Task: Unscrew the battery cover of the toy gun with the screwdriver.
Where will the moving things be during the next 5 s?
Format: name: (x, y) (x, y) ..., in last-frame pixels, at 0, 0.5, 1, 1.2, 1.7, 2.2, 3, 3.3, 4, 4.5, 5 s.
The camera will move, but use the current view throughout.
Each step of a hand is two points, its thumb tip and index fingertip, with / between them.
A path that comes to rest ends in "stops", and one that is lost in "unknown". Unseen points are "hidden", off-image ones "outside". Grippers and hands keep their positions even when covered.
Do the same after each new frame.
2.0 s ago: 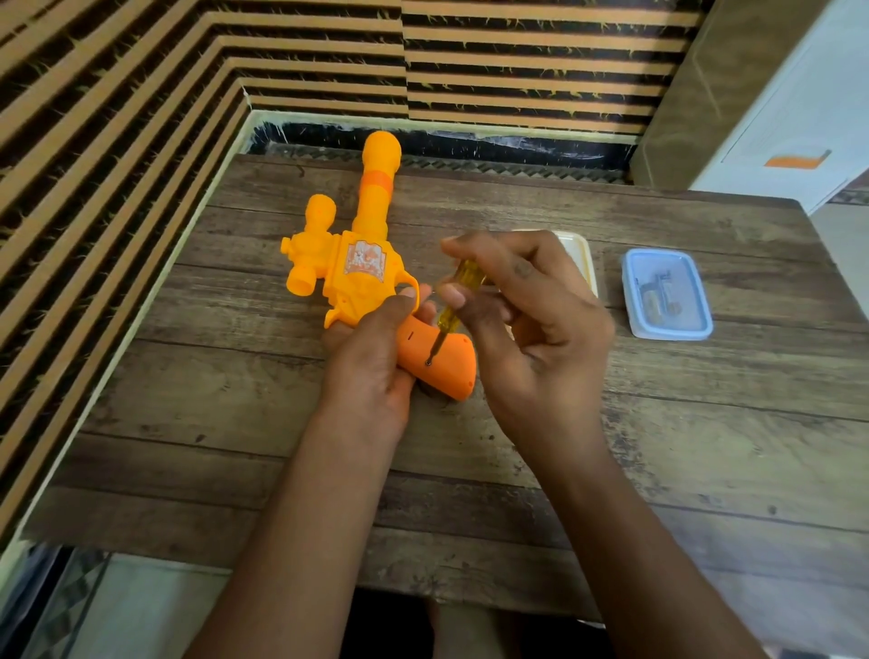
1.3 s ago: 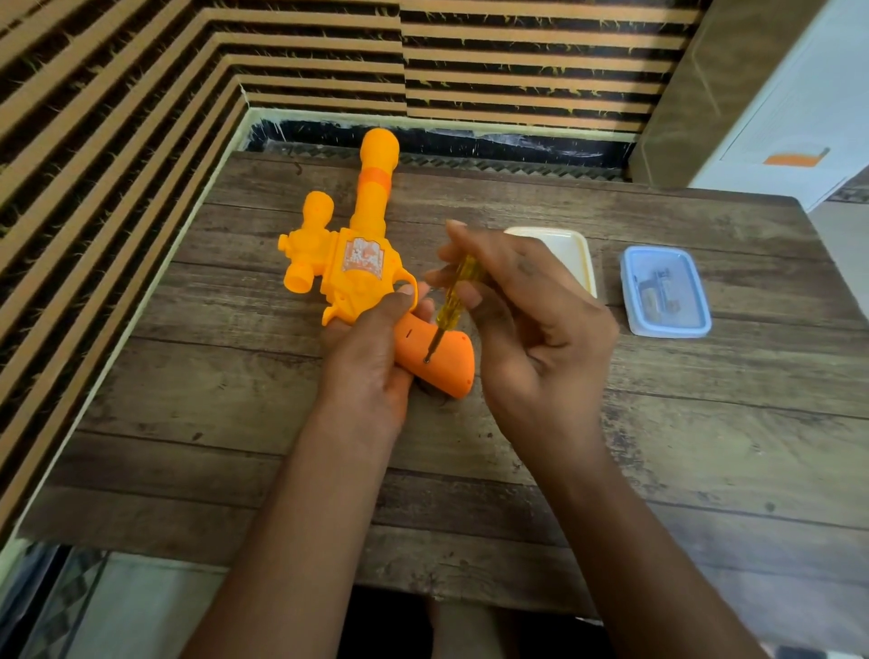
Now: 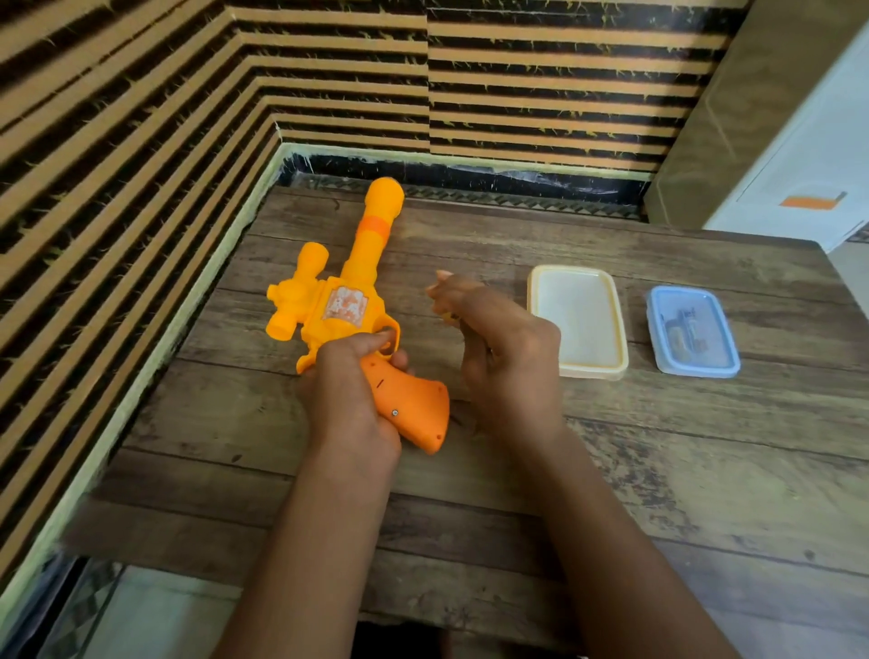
orange toy gun: (345, 314) (339, 310) (350, 276) (393, 251) (442, 252) (447, 252) (447, 250) (447, 249) (459, 258) (438, 248) (345, 289)
orange battery cover: (402, 397) (402, 392) (403, 360) hidden hidden hidden hidden hidden hidden hidden (411, 377)
small metal screw: (395, 413) (395, 406) (402, 371) hidden hidden hidden hidden hidden hidden hidden hidden
left hand: (396, 330)/(386, 328) (384, 330)/(374, 325) (368, 313)/(369, 285) (421, 300)/(396, 253) (467, 304)/(422, 257) (456, 295)/(424, 254) (453, 294)/(423, 256) (455, 296)/(426, 256) (473, 300)/(444, 258) (441, 289)/(408, 252) (384, 321)/(346, 314)
right hand: (481, 318)/(448, 297) (441, 357)/(430, 357) (468, 338)/(436, 323) (440, 359)/(422, 345) (469, 369)/(442, 351) (438, 380)/(420, 344) (436, 381)/(423, 350) (437, 380)/(424, 349) (448, 387)/(422, 349) (439, 384)/(440, 358) (493, 435)/(499, 434)

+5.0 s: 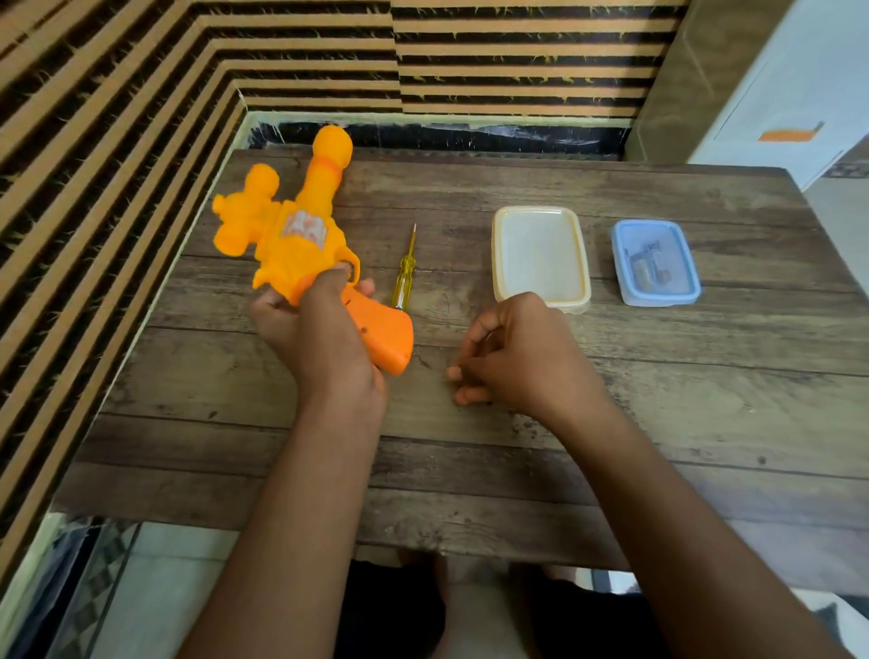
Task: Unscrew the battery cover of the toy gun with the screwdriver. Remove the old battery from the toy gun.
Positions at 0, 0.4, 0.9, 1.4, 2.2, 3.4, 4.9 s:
orange toy gun: (303, 240) (291, 261) (299, 259) (304, 246) (309, 243) (314, 244) (284, 253)
orange battery cover: (379, 326) (368, 332) (370, 334) (368, 318) (375, 319) (487, 354) (529, 366)
AA battery: hidden hidden hidden hidden hidden (394, 314) (356, 327)
AA battery: hidden hidden hidden hidden hidden (388, 323) (351, 340)
left hand: (344, 270)/(308, 267) (337, 283)/(314, 278) (338, 282)/(327, 274) (338, 273)/(329, 270) (353, 270)/(348, 270) (351, 268)/(339, 265) (313, 274)/(307, 263)
right hand: (462, 376)/(466, 373) (444, 387)/(452, 375) (440, 319)/(443, 324) (380, 361)/(380, 313) (399, 366)/(398, 344) (510, 357)/(510, 356) (427, 309)/(424, 309)

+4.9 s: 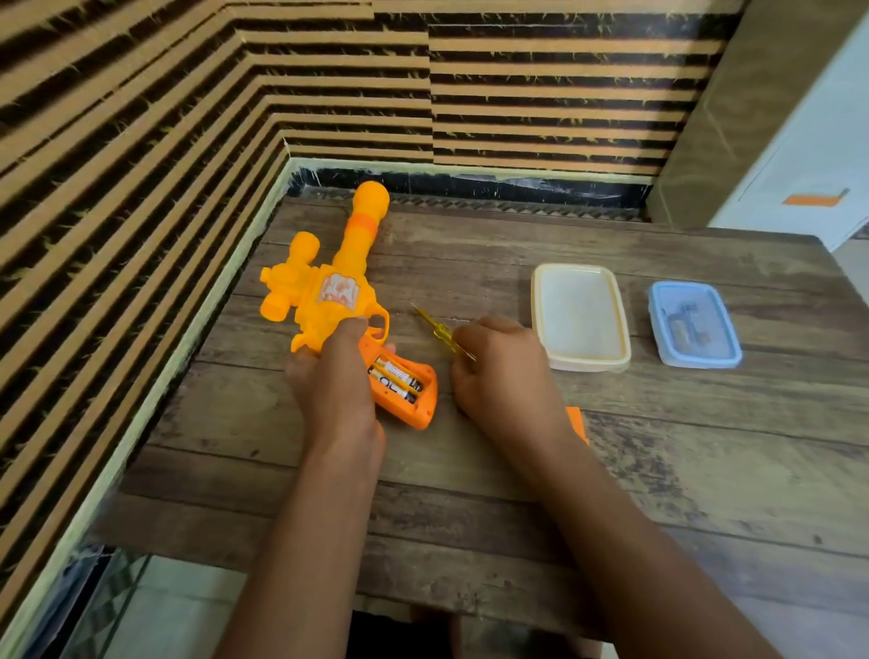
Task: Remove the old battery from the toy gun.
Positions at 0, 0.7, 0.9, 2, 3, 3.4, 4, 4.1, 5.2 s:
orange toy gun: (337, 300) (341, 301) (342, 301) (345, 309) (379, 306) (372, 307) (365, 304) stops
yellow screwdriver: (444, 334) (436, 346) (430, 347) (411, 296) (421, 265) (428, 312) (453, 307) (445, 319) (478, 306)
AA battery: (399, 374) (401, 375) (402, 376) (412, 382) (434, 385) (435, 382) hidden hidden (446, 345)
AA battery: (394, 386) (398, 388) (397, 388) (406, 391) (428, 401) (427, 395) (421, 388) stops
left hand: (362, 321)/(357, 311) (370, 324)/(364, 315) (369, 323)/(361, 317) (353, 317)/(357, 320) (367, 316)/(394, 319) (362, 316)/(386, 321) (355, 312)/(378, 322) stops
right hand: (467, 359)/(463, 358) (492, 352)/(459, 331) (484, 350)/(453, 334) (416, 293)/(409, 239) (427, 265)/(415, 281) (414, 325)/(424, 319) (453, 316)/(453, 309) (458, 326)/(449, 318) (453, 323)/(469, 309)

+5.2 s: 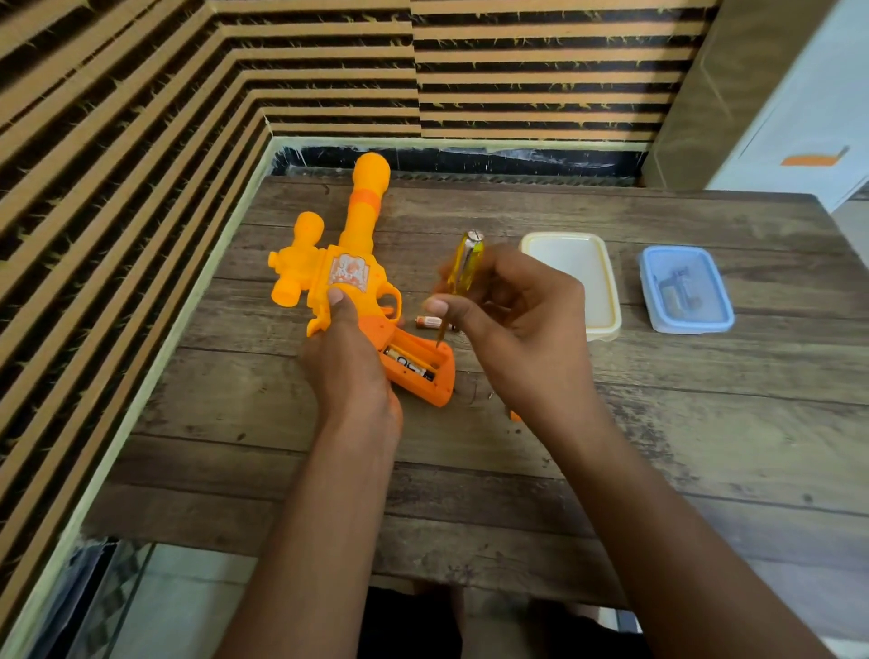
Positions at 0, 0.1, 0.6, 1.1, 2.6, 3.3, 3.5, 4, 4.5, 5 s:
orange toy gun: (348, 280) (349, 280) (350, 282) (347, 283) (341, 282) (340, 267) (339, 251) (316, 254) (283, 260) (304, 228)
yellow screwdriver: (460, 279) (461, 281) (455, 292) (495, 320) (431, 328) (443, 317) (456, 298) (418, 292) (382, 277) (392, 262)
AA battery: (409, 364) (410, 363) (412, 366) (406, 366) hidden (441, 330) stops
AA battery: hidden hidden hidden hidden hidden hidden hidden (382, 365) (362, 361) (384, 330)
left hand: (334, 289)/(358, 303) (335, 289)/(359, 302) (336, 289)/(360, 300) (340, 292)/(361, 298) (330, 293)/(357, 296) (329, 274)/(355, 294) (332, 265)/(363, 293) (307, 266)/(339, 285) (277, 272)/(300, 274) (336, 262)/(338, 245)
right hand: (436, 298)/(452, 283) (433, 303)/(450, 289) (430, 315)/(442, 241) (466, 322)/(508, 291) (442, 347)/(442, 335) (445, 323)/(456, 319) (464, 316)/(461, 311) (449, 312)/(425, 288) (408, 272)/(384, 266) (408, 312)/(388, 304)

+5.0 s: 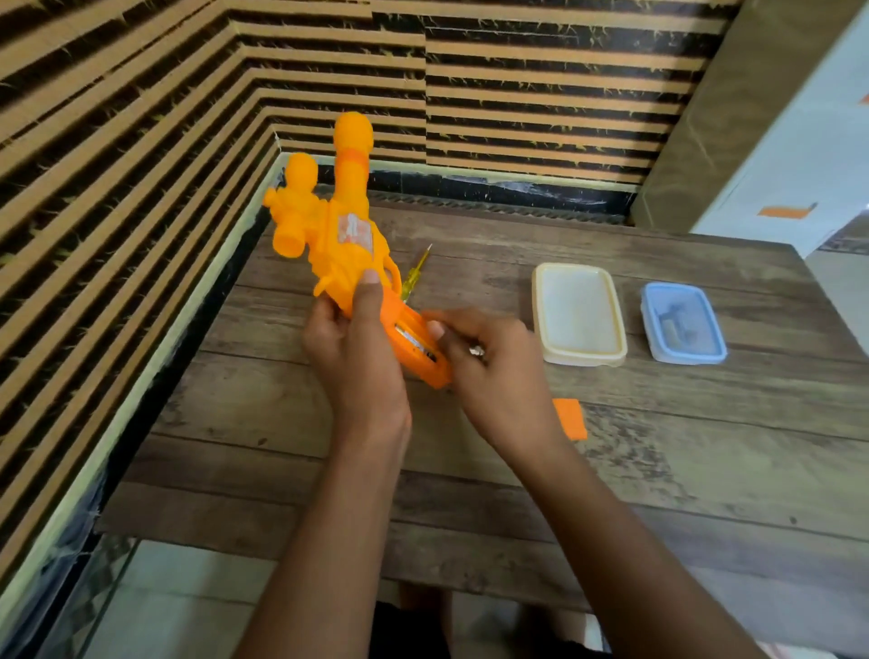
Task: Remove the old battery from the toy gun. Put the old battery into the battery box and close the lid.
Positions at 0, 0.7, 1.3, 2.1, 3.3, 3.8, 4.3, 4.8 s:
orange toy gun: (349, 245) (448, 218) (446, 225) (329, 275) (321, 352) stops
AA battery: (415, 342) hidden hidden (451, 366) (457, 357) (455, 356) stops
white plastic container: (578, 318) (578, 318) (578, 318) (578, 318) (578, 318) (578, 318) (585, 296) (556, 276)
translucent cream container lid: (578, 310) (578, 310) (578, 310) (578, 310) (578, 310) (578, 310) (599, 281) (574, 264)
left hand: (376, 277)/(379, 262) (502, 268)/(421, 194) (500, 270)/(415, 195) (331, 298)/(337, 286) (347, 382)/(322, 408) (502, 292)/(495, 284) (517, 299)/(520, 288) (535, 272)/(537, 267)
right hand: (436, 328)/(416, 319) (470, 341)/(440, 331) (454, 373)/(437, 346) (467, 370)/(456, 358) (483, 368)/(484, 353) (541, 357)/(545, 325) (608, 324)/(608, 304) (603, 304)/(606, 301)

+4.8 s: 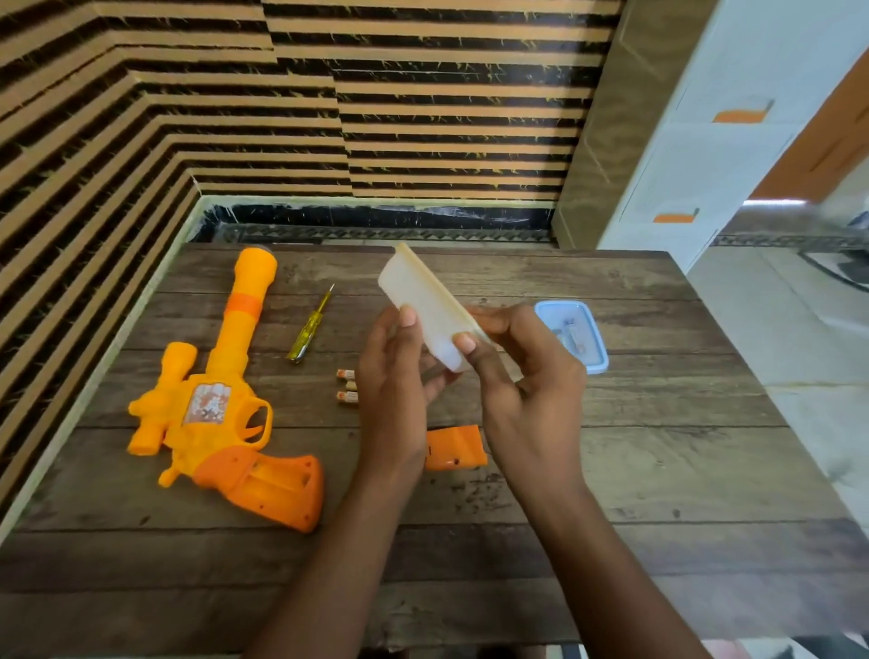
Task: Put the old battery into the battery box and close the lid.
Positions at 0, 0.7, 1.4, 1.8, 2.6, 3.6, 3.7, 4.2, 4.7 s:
white plastic container: (429, 312) (449, 319) (403, 327) (409, 344) (486, 352) (490, 357) (486, 340) stops
translucent cream container lid: (447, 299) (460, 299) (410, 305) (447, 306) (487, 307) (493, 287) (494, 287) (407, 303) (367, 311)
left hand: (406, 312)/(418, 303) (443, 308)/(453, 308) (386, 310)/(401, 308) (386, 325)/(400, 317) (454, 338)/(466, 322) (439, 356)/(444, 392) (449, 346)/(444, 390) (369, 398)/(396, 357) (379, 392)/(375, 360)
right hand: (469, 336)/(470, 334) (497, 340)/(488, 334) (470, 373)/(446, 335) (523, 364)/(493, 312) (537, 336)/(527, 311) (556, 308)/(541, 287) (557, 313)/(542, 293) (455, 330)/(437, 308) (389, 335)/(383, 319)

